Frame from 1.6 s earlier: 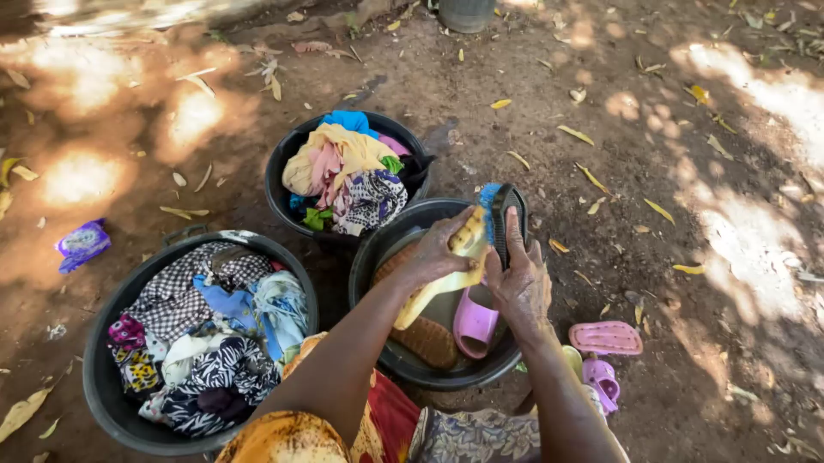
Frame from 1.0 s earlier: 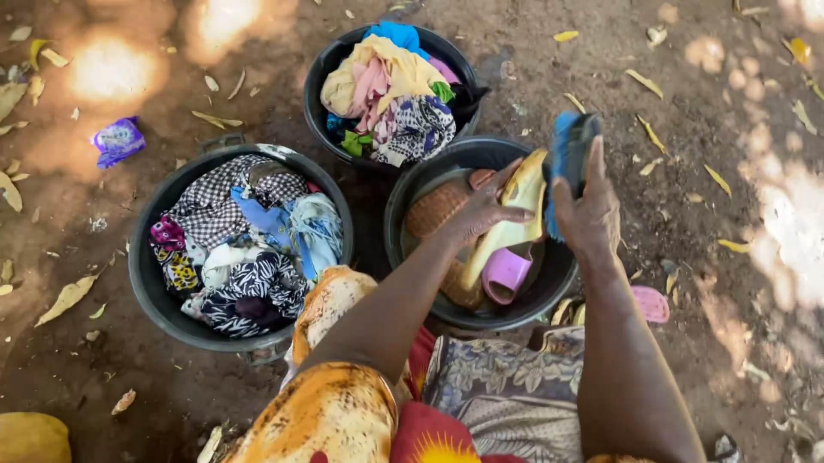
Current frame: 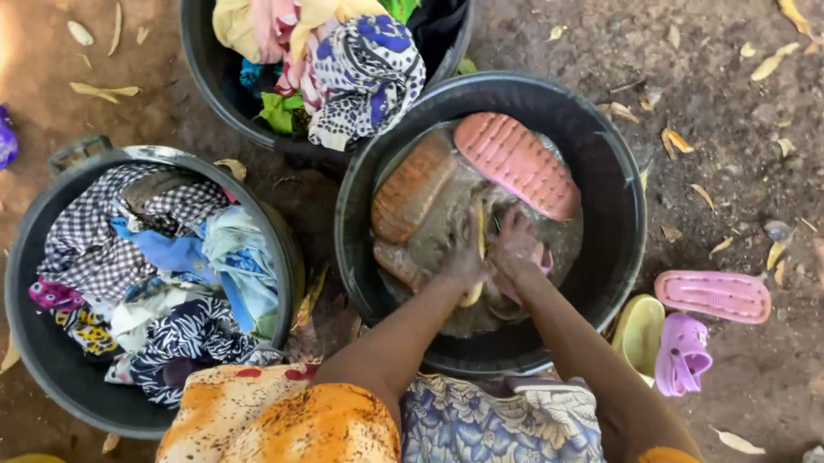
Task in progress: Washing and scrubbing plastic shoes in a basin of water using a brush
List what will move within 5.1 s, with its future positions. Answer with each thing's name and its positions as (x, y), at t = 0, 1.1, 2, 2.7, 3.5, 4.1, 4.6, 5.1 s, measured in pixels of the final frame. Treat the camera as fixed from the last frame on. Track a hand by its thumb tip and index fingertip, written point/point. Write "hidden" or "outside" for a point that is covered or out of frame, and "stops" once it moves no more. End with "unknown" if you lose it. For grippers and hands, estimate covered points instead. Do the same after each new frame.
pale yellow slide sandal: (476, 253) (432, 260) (447, 253) (436, 249) (441, 250) (452, 239) (438, 226) (428, 233)
scrub brush with blue bristles: hidden (433, 218) (438, 248) (450, 229) (474, 207) (505, 210) (489, 234) (459, 230)
left hand: (484, 264)/(470, 212) (421, 281)/(416, 254) (436, 274)/(419, 249) (431, 264)/(417, 238) (428, 264)/(422, 238) (442, 261)/(426, 235) (435, 247)/(421, 234) (426, 250)/(419, 249)
right hand: (495, 244)/(516, 209) (451, 249)/(441, 216) (454, 284)/(454, 245) (456, 261)/(459, 218) (472, 237)/(479, 195) (496, 228)/(518, 187) (482, 259)/(500, 214) (464, 269)/(471, 221)

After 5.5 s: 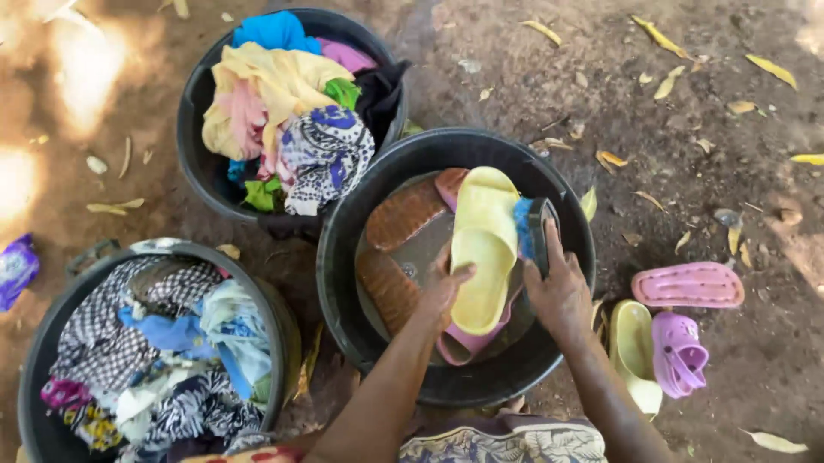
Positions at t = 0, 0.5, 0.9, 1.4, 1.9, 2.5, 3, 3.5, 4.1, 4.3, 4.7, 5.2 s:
pale yellow slide sandal: (483, 248) (461, 235) (483, 240) (482, 237) (476, 242) (456, 217) (439, 238) (443, 238) (585, 242) (594, 254) (680, 282) (664, 293)
scrub brush with blue bristles: (534, 231) (482, 292) (501, 295) (490, 276) (489, 265) (471, 284) (479, 291) (503, 300) (575, 312) (612, 316) (657, 319) (536, 324)
pink slide sandal: (474, 338) (474, 338) (474, 338) (474, 338) (474, 338) (474, 338) (474, 338) (474, 338) (474, 338) (474, 338) (474, 338) (485, 308)
left hand: (480, 277)/(460, 242) (450, 243)/(448, 224) (474, 269)/(469, 252) (474, 266)/(469, 247) (467, 271)/(475, 266) (446, 247)/(455, 240) (448, 286)/(423, 243) (458, 285)/(461, 272) (550, 294)/(541, 261) (559, 313)/(557, 272) (474, 280)/(461, 257) (463, 286)/(457, 273)
right hand: (527, 270)/(550, 224) (486, 340)/(492, 280) (500, 272)/(496, 270) (478, 276)/(484, 258) (481, 281)/(500, 246) (478, 321)/(483, 270) (483, 326)/(494, 286) (496, 326)/(513, 291) (547, 328)/(575, 285) (592, 314)/(602, 290) (639, 321)/(651, 313) (517, 345)/(527, 322)

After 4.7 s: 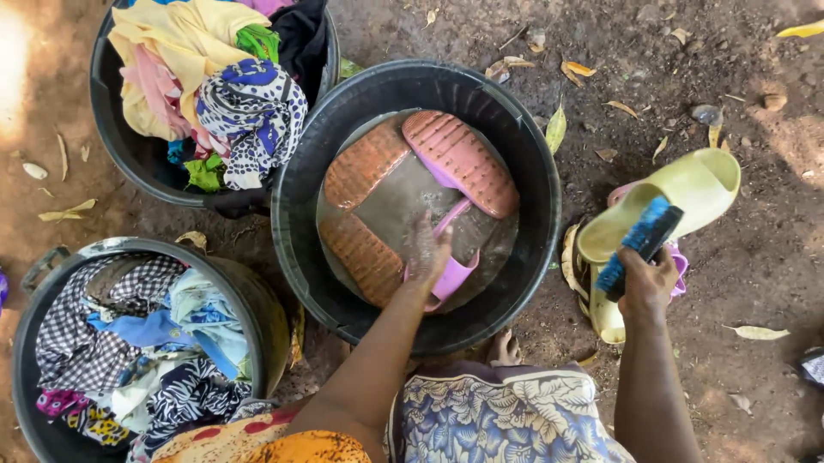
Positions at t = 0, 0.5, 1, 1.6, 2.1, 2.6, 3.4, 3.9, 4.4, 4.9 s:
pale yellow slide sandal: (663, 202) (640, 224) stops
scrub brush with blue bristles: (640, 244) (505, 273) (455, 254) (471, 232) (458, 258) (450, 270) (441, 250) (438, 264) (440, 238) (439, 280)
pink slide sandal: (449, 260) (452, 262) (424, 275) (387, 229) (445, 263) (423, 252) (416, 258) (417, 242) (425, 256) (406, 240)
left hand: (448, 230)/(431, 209) (439, 237)/(433, 224) (432, 246)/(427, 243) (392, 229)/(420, 229) (440, 247)/(466, 255) (421, 234)/(450, 238) (417, 257)/(443, 260) (414, 248)/(441, 251) (425, 246)/(452, 247) (412, 240)/(433, 240)
right hand: (620, 250)/(634, 239) (486, 299)/(497, 271) (442, 265)/(450, 257) (462, 226)/(466, 230) (453, 267)/(461, 255) (446, 242)/(453, 238) (440, 257)/(434, 253) (424, 281)/(438, 241) (437, 249)/(446, 231) (451, 306)/(454, 279)

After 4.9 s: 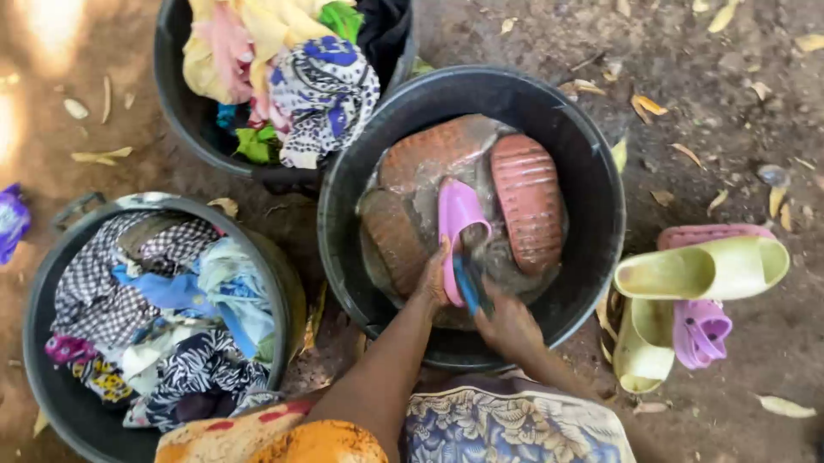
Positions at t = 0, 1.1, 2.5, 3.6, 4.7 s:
scrub brush with blue bristles: (469, 283) (481, 200) (428, 214) (440, 216) (472, 181)
pink slide sandal: (461, 237) (452, 242) (405, 239) (428, 201) (417, 201)
left hand: (446, 239)/(465, 243) (450, 267)/(443, 230) (409, 218)/(405, 211) (421, 224)/(418, 194) (402, 235)/(403, 211)
right hand: (477, 311)/(483, 284) (487, 236)/(495, 200) (441, 253)/(446, 213) (444, 255)/(454, 206) (466, 217)/(484, 180)

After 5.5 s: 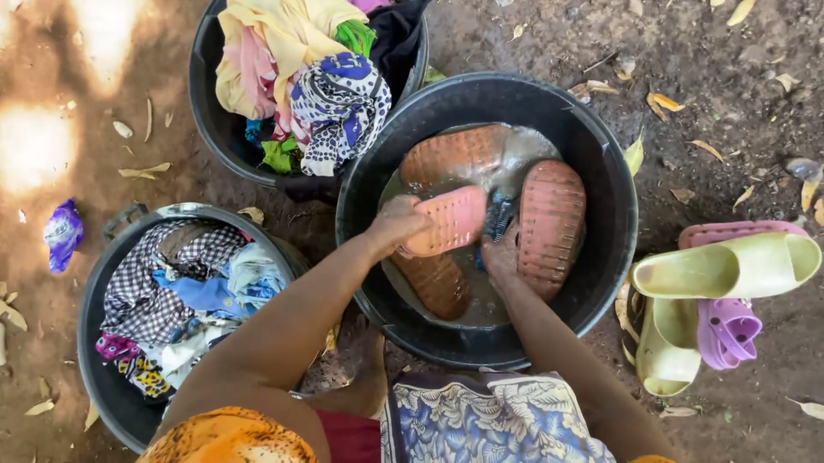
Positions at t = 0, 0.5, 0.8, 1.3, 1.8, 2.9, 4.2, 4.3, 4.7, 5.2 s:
scrub brush with blue bristles: (497, 221) (467, 214) (445, 214) (490, 209) (465, 208) (468, 212) (483, 205) (480, 208) (496, 217) (457, 220)
pink slide sandal: (442, 223) (430, 218) (424, 215) (427, 216) (462, 214) (476, 213) (439, 236) (432, 236) (431, 243) (439, 256)
left hand: (437, 226)/(431, 217) (429, 188)/(429, 195) (422, 186)/(420, 192) (399, 189)/(401, 197) (435, 183)/(451, 185) (443, 179)/(462, 194) (446, 269)/(422, 221) (446, 285)/(425, 225) (435, 285)/(427, 229) (434, 288)/(426, 249)
right hand: (487, 234)/(513, 217) (460, 236)/(479, 206) (439, 237)/(454, 193) (474, 230)/(490, 214) (461, 243)/(481, 204) (466, 247)/(486, 204) (479, 230)/(495, 196) (474, 233)/(493, 202) (481, 241)/(498, 209) (468, 252)/(473, 213)

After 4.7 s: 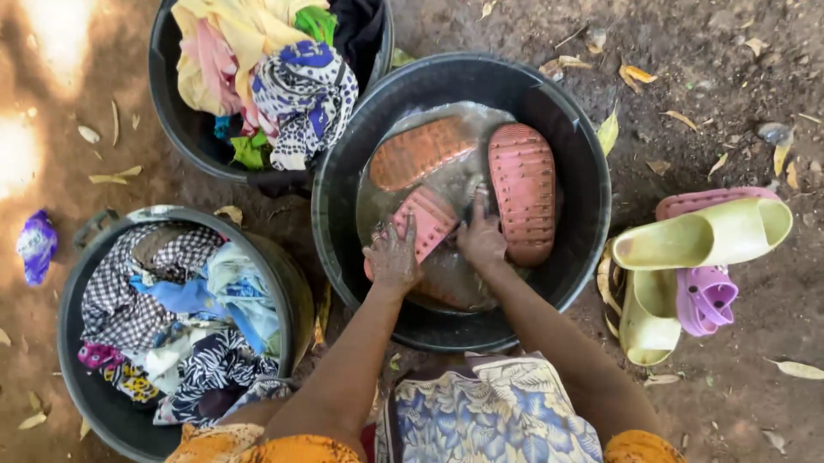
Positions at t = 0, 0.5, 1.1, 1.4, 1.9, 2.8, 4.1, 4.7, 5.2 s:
scrub brush with blue bristles: (478, 201) (439, 205) (447, 199) (486, 165) (496, 193) (503, 246) (490, 214) (474, 230) (477, 234)
pink slide sandal: (415, 229) (422, 242) (425, 231) (450, 222) (458, 215) (463, 152) (485, 175) (473, 162) (453, 199)
left hand: (420, 271)/(409, 215) (419, 273)/(410, 235) (439, 271)/(415, 223) (444, 275)/(430, 219) (449, 267)/(447, 226) (452, 193)/(459, 190) (464, 221)/(473, 221) (442, 212)/(464, 215) (466, 232)/(436, 204)
right hand: (463, 225)/(479, 193) (451, 236)/(455, 198) (451, 230)/(464, 189) (479, 194)/(497, 158) (488, 211)/(506, 169) (488, 262)/(516, 214) (485, 200)/(505, 173) (472, 243)/(489, 202) (475, 263)/(484, 229)

